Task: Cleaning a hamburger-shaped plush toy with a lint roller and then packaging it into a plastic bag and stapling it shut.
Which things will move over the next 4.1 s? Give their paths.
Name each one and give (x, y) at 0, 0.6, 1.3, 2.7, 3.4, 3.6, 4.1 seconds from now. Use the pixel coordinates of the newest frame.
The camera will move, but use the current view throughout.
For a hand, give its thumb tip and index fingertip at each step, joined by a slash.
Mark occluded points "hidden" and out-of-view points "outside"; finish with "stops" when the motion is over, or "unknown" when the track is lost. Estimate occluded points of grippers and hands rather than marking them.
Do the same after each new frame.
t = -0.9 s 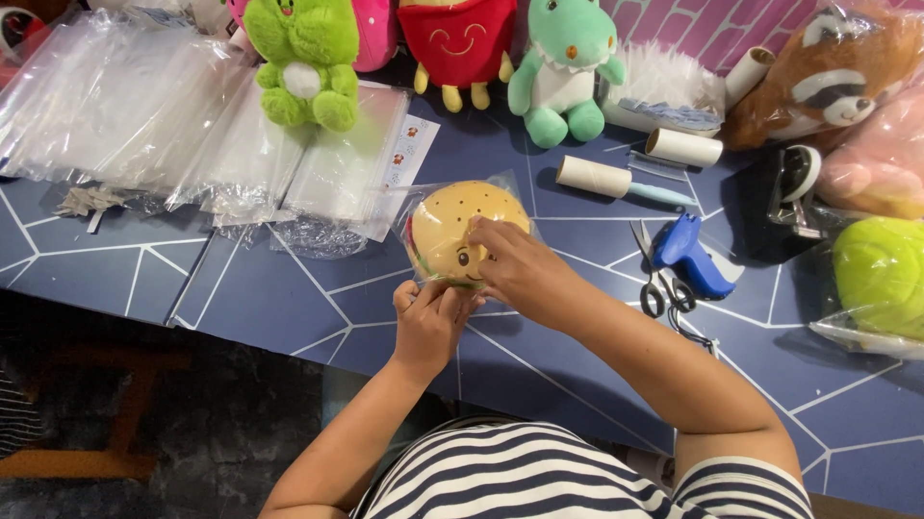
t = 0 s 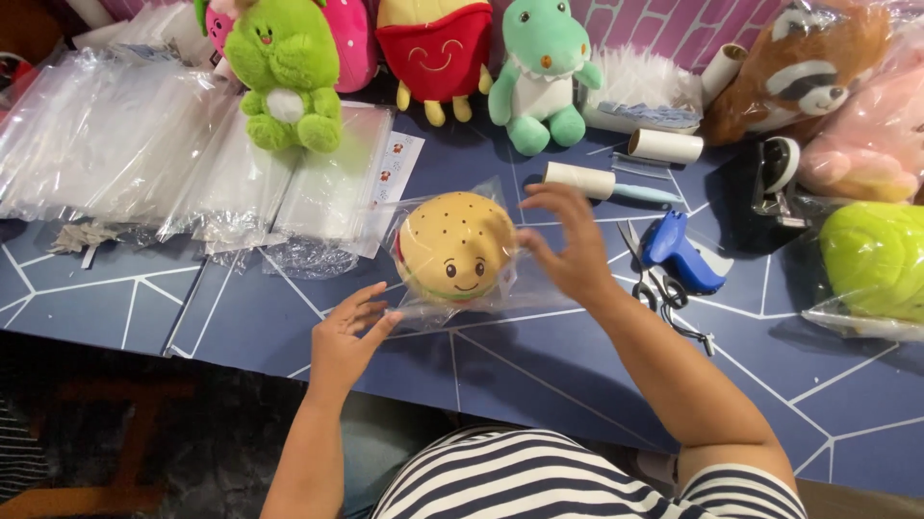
hamburger plush toy in clear plastic bag: (455, 248) (458, 247) (442, 274) outside outside stops
left hand: (401, 320)/(382, 287) (386, 322)/(378, 312) (368, 268)/(380, 267) (470, 213)/(471, 204) (518, 263)/(501, 220) (526, 297)/(517, 255) (522, 307)/(518, 258)
right hand: (515, 234)/(522, 204) (550, 298)/(553, 290) (532, 234)/(502, 245) outside (642, 289)/(664, 255) (594, 305)/(615, 263) (592, 310)/(601, 273)

